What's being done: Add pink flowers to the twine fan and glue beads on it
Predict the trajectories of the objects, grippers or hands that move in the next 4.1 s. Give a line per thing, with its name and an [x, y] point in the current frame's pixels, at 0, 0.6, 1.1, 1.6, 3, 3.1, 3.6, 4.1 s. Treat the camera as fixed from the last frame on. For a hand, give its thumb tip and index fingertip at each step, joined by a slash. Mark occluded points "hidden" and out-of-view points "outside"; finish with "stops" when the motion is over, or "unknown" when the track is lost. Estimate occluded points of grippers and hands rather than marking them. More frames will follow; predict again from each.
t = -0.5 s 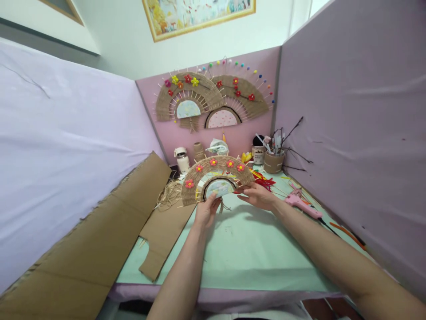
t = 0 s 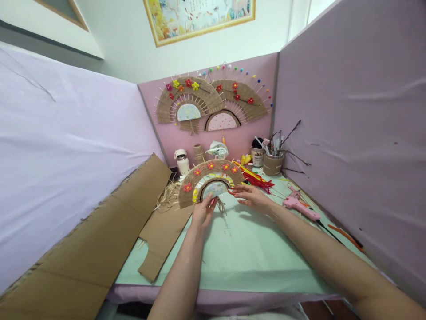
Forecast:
twine fan with pink flowers: [212, 180] [172, 179] [181, 182] [228, 211] [230, 219] stops
small pink bag: hidden [213, 200] [215, 196] [249, 173] [226, 210] [226, 211] [227, 206] [229, 208]
left hand: [212, 194]/[209, 191] [171, 191]/[171, 189] [181, 192]/[180, 191] [219, 210]/[219, 215] [223, 202]/[225, 206] [223, 202]/[225, 207] [221, 200]/[224, 203] [224, 202]/[227, 203]
right hand: [237, 195]/[234, 188] [233, 202]/[232, 197] [219, 187]/[223, 192] [259, 169]/[258, 171] [226, 203]/[227, 205] [227, 202]/[228, 206] [229, 199]/[229, 200] [229, 200]/[231, 205]

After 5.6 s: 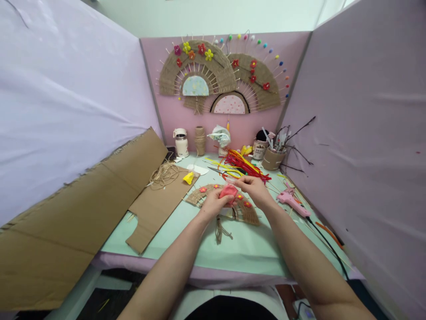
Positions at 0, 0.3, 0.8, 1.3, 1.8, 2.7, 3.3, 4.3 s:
small pink bag: [228, 193] [228, 191] [239, 163] hidden hidden hidden hidden hidden
small yellow bag: [188, 179] [188, 179] [188, 179] [191, 170] [222, 179] [220, 191] [219, 191] [227, 153]
left hand: [236, 195]/[234, 195] [234, 196]/[234, 193] [215, 183]/[212, 178] [197, 174]/[194, 168] [228, 185]/[223, 176] [219, 182]/[219, 183] [216, 181]/[216, 183] [206, 175]/[208, 177]
right hand: [234, 181]/[238, 188] [234, 182]/[236, 187] [246, 158]/[248, 162] unknown

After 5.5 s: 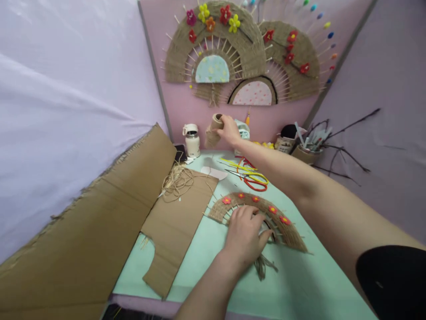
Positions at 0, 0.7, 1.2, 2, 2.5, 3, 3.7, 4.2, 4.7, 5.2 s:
twine fan with pink flowers: [254, 215] [254, 215] [252, 209] [229, 217] [222, 210] [204, 210] [210, 212] [222, 205] [245, 201] [244, 207]
spool of twine: [214, 131] [256, 167] [265, 173] [280, 204] [289, 208] [291, 209] [291, 209] [291, 209] hidden hidden
red-handled scissors: [251, 180] [251, 180] [251, 180] [251, 180] [251, 180] [252, 179] [268, 200] [273, 207] hidden hidden
left hand: [269, 233]/[268, 224] [241, 234]/[231, 216] [249, 223]/[242, 210] [210, 254]/[203, 245] [201, 245]/[196, 240] [183, 246]/[179, 240] [190, 246]/[186, 242] [204, 237]/[199, 231] [234, 232]/[224, 232] [255, 267]/[249, 250]
right hand: [214, 131]/[216, 122] [260, 161]/[264, 160] [259, 165]/[263, 164] [261, 195]/[261, 195] [267, 190]/[268, 196] [265, 189]/[263, 187] [270, 196]/[263, 196] [275, 198]/[265, 195] [279, 201]/[272, 187] [282, 206]/[276, 195]

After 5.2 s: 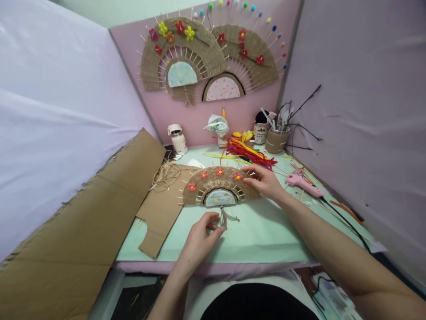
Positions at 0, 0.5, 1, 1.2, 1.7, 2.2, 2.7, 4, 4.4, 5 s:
crumpled white bag: [217, 124] [217, 124] [217, 124] [217, 124] [217, 124] [217, 124] [215, 125] [253, 134] stops
clear cup of white beads: [222, 140] [222, 140] [222, 140] [222, 140] [222, 140] [222, 140] [222, 140] [222, 140] [229, 151] [256, 190]
left hand: [222, 226]/[220, 217] [201, 200]/[186, 182] [217, 214]/[218, 207] [217, 214]/[218, 207] [216, 219]/[218, 216] [227, 203]/[230, 201] [223, 204]/[230, 200] [224, 205]/[229, 203] [223, 206]/[229, 205] [206, 200]/[210, 196]
right hand: [244, 178]/[240, 171] [242, 183]/[239, 170] [243, 178]/[244, 167] [243, 178]/[243, 166] [251, 166]/[249, 165] [263, 154]/[258, 160] [225, 132]/[226, 120] [229, 132]/[232, 129] unknown

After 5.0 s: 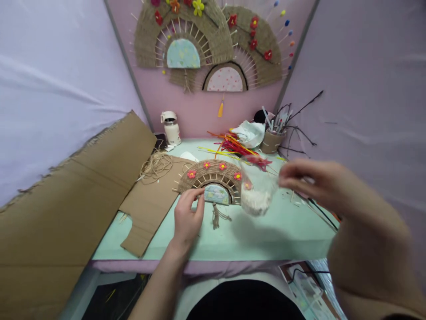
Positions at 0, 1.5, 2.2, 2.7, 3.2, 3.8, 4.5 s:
clear cup of white beads: [258, 188] [245, 211] stops
pink hot glue gun: hidden [311, 174] [300, 187] [298, 190] stops
left hand: [202, 196]/[206, 192] [226, 215]/[232, 208] [247, 212]/[244, 220] unknown
right hand: [278, 183]/[281, 184] [313, 172]/[303, 179] [308, 190]/[291, 193] [304, 193]/[290, 196] [302, 194]/[290, 199] [300, 194]/[290, 202] [300, 193]/[292, 204]

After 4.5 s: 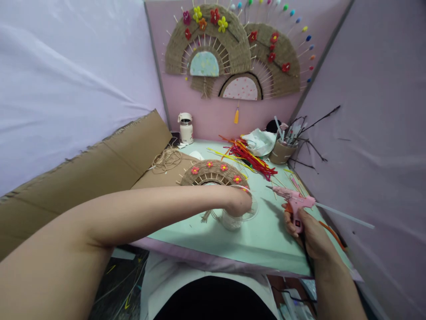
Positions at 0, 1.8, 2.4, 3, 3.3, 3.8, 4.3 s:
pink hot glue gun: [296, 203] [285, 212] [219, 226] [211, 233] stops
right hand: [296, 204]/[287, 215] [288, 226]/[266, 235] [213, 242]/[205, 241] [205, 249]/[203, 264] [207, 249]/[204, 264] [207, 250]/[205, 265] [204, 252]/[205, 261]

